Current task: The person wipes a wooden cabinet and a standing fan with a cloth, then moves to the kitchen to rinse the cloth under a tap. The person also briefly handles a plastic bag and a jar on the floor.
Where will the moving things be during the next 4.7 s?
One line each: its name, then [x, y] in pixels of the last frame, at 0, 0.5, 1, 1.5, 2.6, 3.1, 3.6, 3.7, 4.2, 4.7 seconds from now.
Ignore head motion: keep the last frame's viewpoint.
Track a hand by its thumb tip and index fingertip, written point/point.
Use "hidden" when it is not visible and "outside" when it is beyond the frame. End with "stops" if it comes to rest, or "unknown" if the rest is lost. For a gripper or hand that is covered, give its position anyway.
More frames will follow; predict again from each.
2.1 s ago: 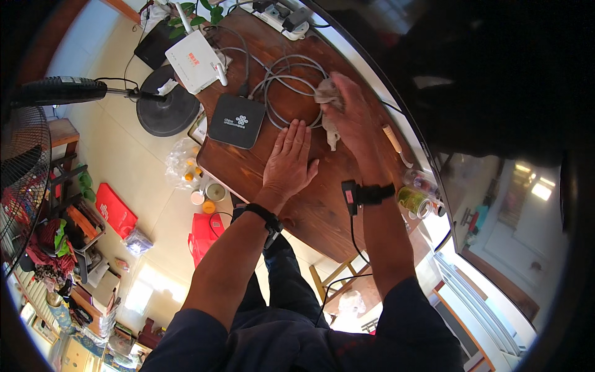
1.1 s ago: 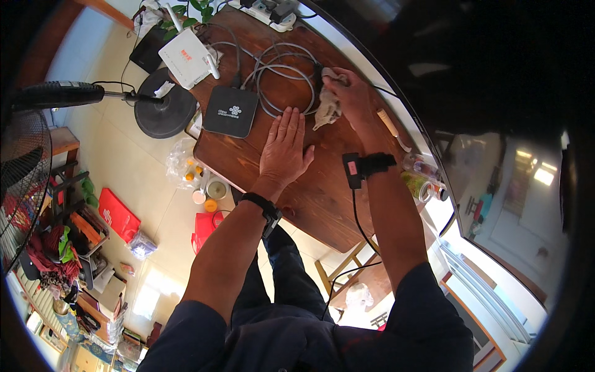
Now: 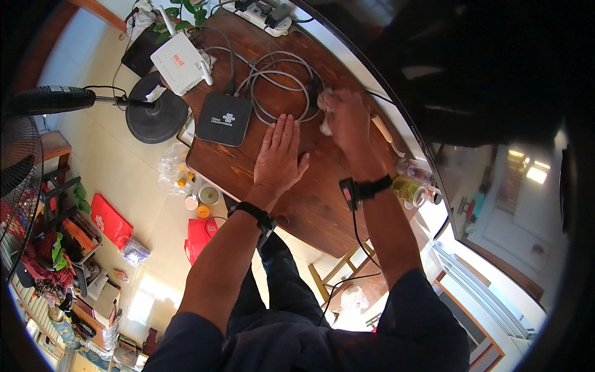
grey-beige cleaning cloth: [326, 109] [315, 77] [335, 97] [333, 110] [301, 115] [298, 79] [295, 73] [289, 71] [305, 81] [323, 122]
right hand: [332, 112]/[327, 97] [317, 72]/[311, 64] [341, 97]/[334, 86] [340, 112]/[332, 100] [303, 111]/[300, 96] [300, 68]/[296, 55] [292, 54]/[290, 42] [283, 55]/[279, 44] [305, 60]/[308, 51] [325, 115]/[328, 100]

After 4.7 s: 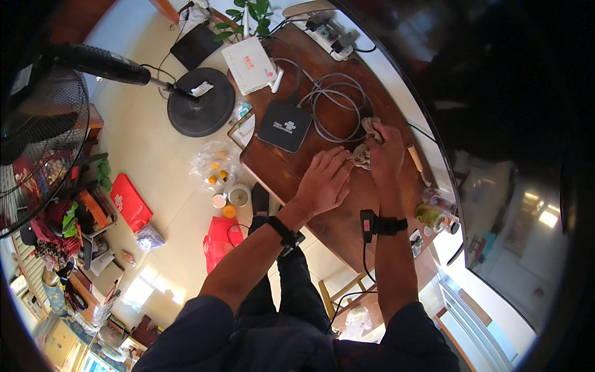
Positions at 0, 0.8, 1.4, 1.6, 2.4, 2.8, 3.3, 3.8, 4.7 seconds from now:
grey-beige cleaning cloth: [366, 144] [348, 149] [346, 149] [351, 142] [335, 201] [366, 155] [393, 179] [344, 196] [302, 268]
white router with antennas: [249, 65] [249, 65] [261, 70] stops
left hand: [346, 178]/[349, 160] [236, 95]/[217, 49] [253, 96]/[230, 52] [247, 98]/[222, 62] [291, 144]/[265, 104] [283, 142]/[266, 99] [288, 135]/[272, 94] [254, 191]/[255, 182] [276, 266]/[278, 260]
right hand: [369, 138]/[374, 125] [348, 156]/[353, 143] [346, 153]/[352, 140] [353, 139]/[360, 128] [334, 222]/[339, 206] [354, 177]/[361, 159] [387, 188]/[396, 176] [343, 216]/[347, 202] [297, 267]/[308, 253]

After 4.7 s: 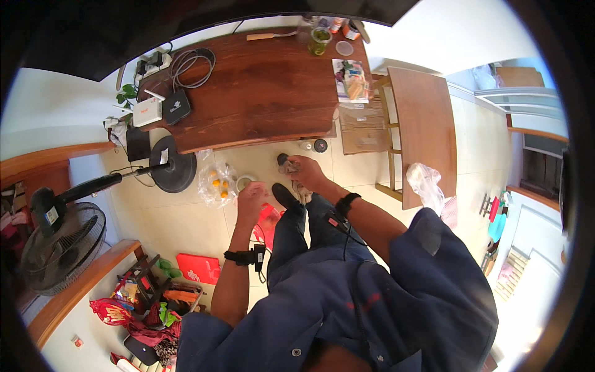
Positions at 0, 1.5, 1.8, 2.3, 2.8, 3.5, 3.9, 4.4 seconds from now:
grey-beige cleaning cloth: [294, 174] [366, 257] [322, 251] [316, 248] [350, 177] [343, 109] [341, 123] [264, 258]
left hand: [263, 187]/[264, 183] [341, 241]/[356, 230] [307, 243]/[322, 232] [295, 248]/[312, 242] [233, 249]/[242, 243] [253, 259]/[259, 255] [257, 258]/[263, 254] [252, 264]/[255, 259]
right hand: [288, 176]/[286, 160] [375, 251]/[360, 244] [329, 253]/[326, 224] [313, 252]/[302, 236] [347, 174]/[345, 167] [336, 113]/[342, 103] [331, 126]/[337, 118] [260, 261]/[258, 248]

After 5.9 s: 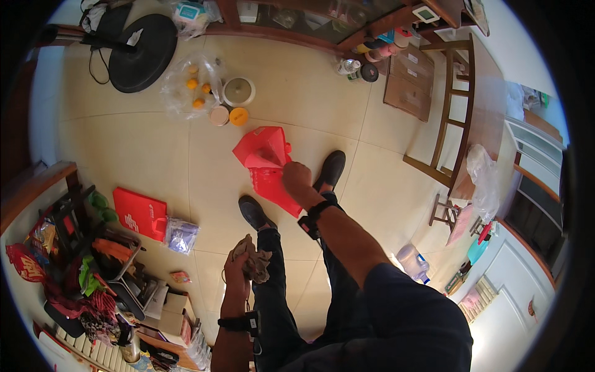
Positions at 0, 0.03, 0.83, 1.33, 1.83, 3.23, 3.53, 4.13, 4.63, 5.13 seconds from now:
grey-beige cleaning cloth: [253, 261] [252, 260] [217, 154] [182, 95] [235, 40] outside outside outside outside outside
red open-top tote bag: [270, 166] [271, 164] [308, 81] [302, 69] [302, 61] stops
left hand: [245, 252]/[246, 240] [245, 251]/[246, 238] [207, 144]/[206, 135] [173, 82]/[179, 78] [216, 28]/[230, 27] outside outside outside [151, 6]/outside outside
right hand: [286, 172]/[287, 174] [291, 171]/[292, 173] [324, 80]/[324, 80] [315, 72]/[315, 72] [242, 55]/[248, 23] outside outside [430, 12]/outside outside outside

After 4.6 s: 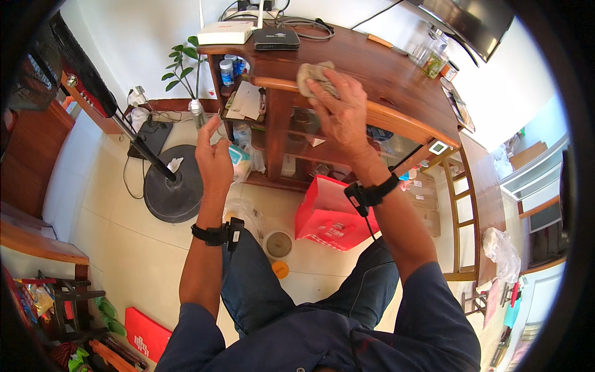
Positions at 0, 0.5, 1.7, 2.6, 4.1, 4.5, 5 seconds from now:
grey-beige cleaning cloth: [315, 81] [251, 76] [305, 74] [375, 184] [315, 121] [403, 152] [327, 130]
left hand: [220, 140]/[217, 116] [241, 123]/[230, 92] [282, 116]/[287, 81] [270, 112]/[285, 73] [261, 113]/[285, 74] [264, 112]/[284, 75] [270, 113]/[287, 75]
right hand: [317, 101]/[311, 82] [265, 97]/[250, 83] [315, 91]/[309, 75] [387, 182]/[379, 174] [314, 129]/[326, 118] [401, 154]/[411, 154] [322, 128]/[338, 129]

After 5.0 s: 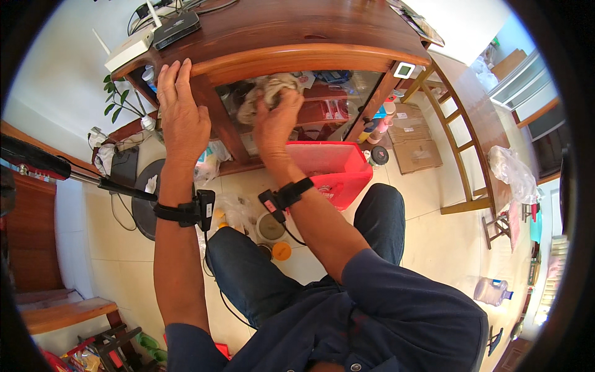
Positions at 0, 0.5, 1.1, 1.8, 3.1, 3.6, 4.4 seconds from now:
grey-beige cleaning cloth: [268, 95] [277, 98] [365, 101] [382, 98] [364, 125] [365, 144] [348, 142]
right hand: [262, 95]/[279, 90] [289, 116]/[284, 100] [367, 113]/[373, 101] [381, 95]/[382, 92] [365, 119]/[377, 122] [369, 138]/[373, 140] [342, 140]/[340, 132]

